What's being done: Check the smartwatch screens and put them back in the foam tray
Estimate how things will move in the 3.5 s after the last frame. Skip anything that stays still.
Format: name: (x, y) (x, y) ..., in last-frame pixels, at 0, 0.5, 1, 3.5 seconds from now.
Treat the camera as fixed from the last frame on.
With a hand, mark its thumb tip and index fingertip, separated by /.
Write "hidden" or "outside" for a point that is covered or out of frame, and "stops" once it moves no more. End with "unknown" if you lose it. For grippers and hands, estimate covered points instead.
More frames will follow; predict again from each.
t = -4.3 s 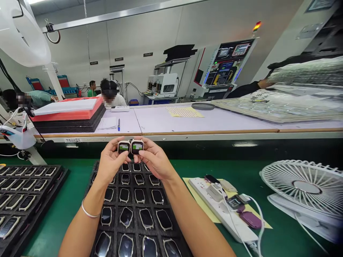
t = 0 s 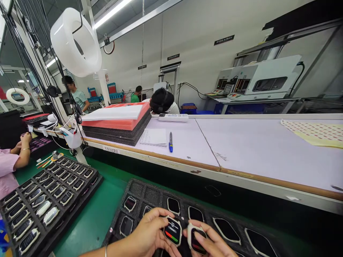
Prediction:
silver-cased smartwatch: (173, 231) (171, 232) (163, 210) (132, 193)
silver-cased smartwatch: hidden (197, 242) (189, 227) (148, 201)
silver-cased smartwatch: (173, 206) (173, 206) (173, 206) (169, 226)
silver-cased smartwatch: (196, 213) (196, 213) (196, 213) (182, 248)
left hand: (169, 219)/(171, 217) (176, 225)/(170, 216) (169, 224)/(163, 198) (179, 240)/(177, 225)

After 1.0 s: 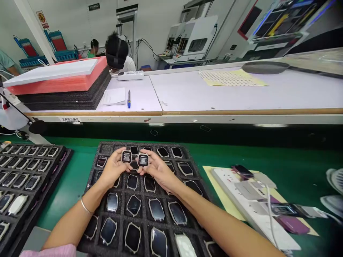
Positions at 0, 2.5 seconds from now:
silver-cased smartwatch: (126, 157) (101, 155)
silver-cased smartwatch: (143, 160) (116, 156)
silver-cased smartwatch: (133, 150) (131, 166)
silver-cased smartwatch: (147, 148) (138, 174)
left hand: (131, 164)/(126, 149) (138, 171)/(137, 162)
right hand: (142, 167)/(141, 151) (142, 175)/(138, 163)

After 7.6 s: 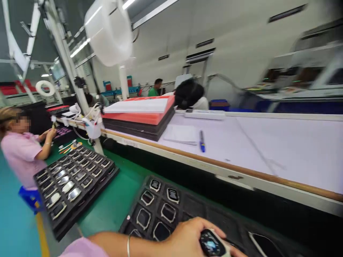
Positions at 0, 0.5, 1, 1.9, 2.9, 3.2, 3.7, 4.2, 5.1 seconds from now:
silver-cased smartwatch: (213, 244) (229, 197) (204, 187) (206, 189) (205, 187) (204, 187) (207, 190) (205, 187) (209, 187)
silver-cased smartwatch: hidden hidden (287, 223) (264, 221) (264, 220) (261, 220) (266, 221) (256, 220) (252, 208)
left hand: outside/(219, 237) (283, 239)/(244, 178) (215, 201)/(214, 176) (229, 203)/(215, 175) (230, 203)/(215, 174) (231, 203)/(214, 173) (235, 205)/(218, 176) (228, 202)/(215, 175) (210, 178)/(207, 167)

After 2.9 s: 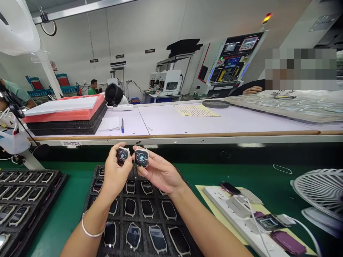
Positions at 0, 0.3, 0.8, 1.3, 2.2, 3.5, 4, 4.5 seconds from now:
silver-cased smartwatch: (122, 155) (122, 155) (123, 156) (123, 155) (126, 154) (130, 156) stops
left hand: (132, 158)/(126, 145) (133, 157)/(126, 145) (134, 158)/(127, 145) (132, 158)/(127, 146) (123, 148)/(125, 143) (131, 161)/(130, 147) stops
right hand: (147, 157)/(134, 148) (146, 158)/(133, 149) (146, 157)/(134, 148) (145, 160)/(134, 149) (143, 151)/(138, 147) (140, 160)/(141, 151) unknown

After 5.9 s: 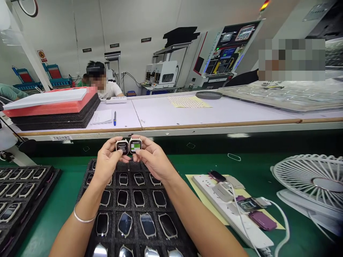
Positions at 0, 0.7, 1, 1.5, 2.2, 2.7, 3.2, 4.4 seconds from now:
silver-cased smartwatch: (122, 147) (123, 148) (124, 148) (124, 148) (122, 147) (148, 233) (75, 225) (118, 143)
silver-cased smartwatch: (136, 146) (136, 146) (137, 146) (137, 147) (135, 146) (137, 148) (191, 243) (142, 143)
left hand: (124, 149)/(122, 138) (123, 147)/(121, 139) (122, 149)/(122, 140) (123, 149)/(122, 140) (125, 149)/(122, 137) outside/(160, 198) (74, 253)/(90, 171) (120, 148)/(117, 132)
right hand: (134, 151)/(132, 138) (135, 147)/(132, 139) (134, 147)/(132, 138) (132, 152)/(132, 138) (133, 150)/(131, 138) (138, 165)/(135, 137) (205, 247)/(160, 190) (148, 137)/(141, 134)

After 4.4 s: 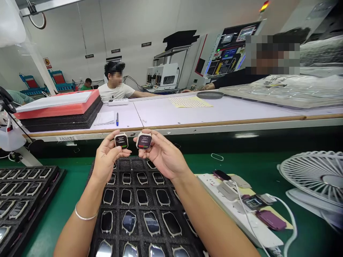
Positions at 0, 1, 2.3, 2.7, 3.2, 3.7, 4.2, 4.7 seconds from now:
silver-cased smartwatch: (121, 141) (120, 140) (121, 142) (125, 143) (129, 147) (128, 146) (115, 107) (111, 94)
silver-cased smartwatch: (144, 141) (144, 141) (143, 142) (142, 144) (144, 146) (142, 144) (132, 104) (133, 89)
left hand: (123, 145)/(120, 131) (125, 148)/(118, 127) (128, 149)/(121, 130) (129, 150)/(124, 131) (128, 148)/(128, 135) (127, 150)/(127, 134) (116, 117)/(112, 91) (122, 103)/(108, 75)
right hand: (149, 135)/(143, 133) (145, 150)/(141, 132) (142, 150)/(140, 133) (141, 152)/(138, 134) (139, 149)/(139, 137) (138, 150)/(138, 136) (133, 110)/(128, 93) (137, 103)/(127, 75)

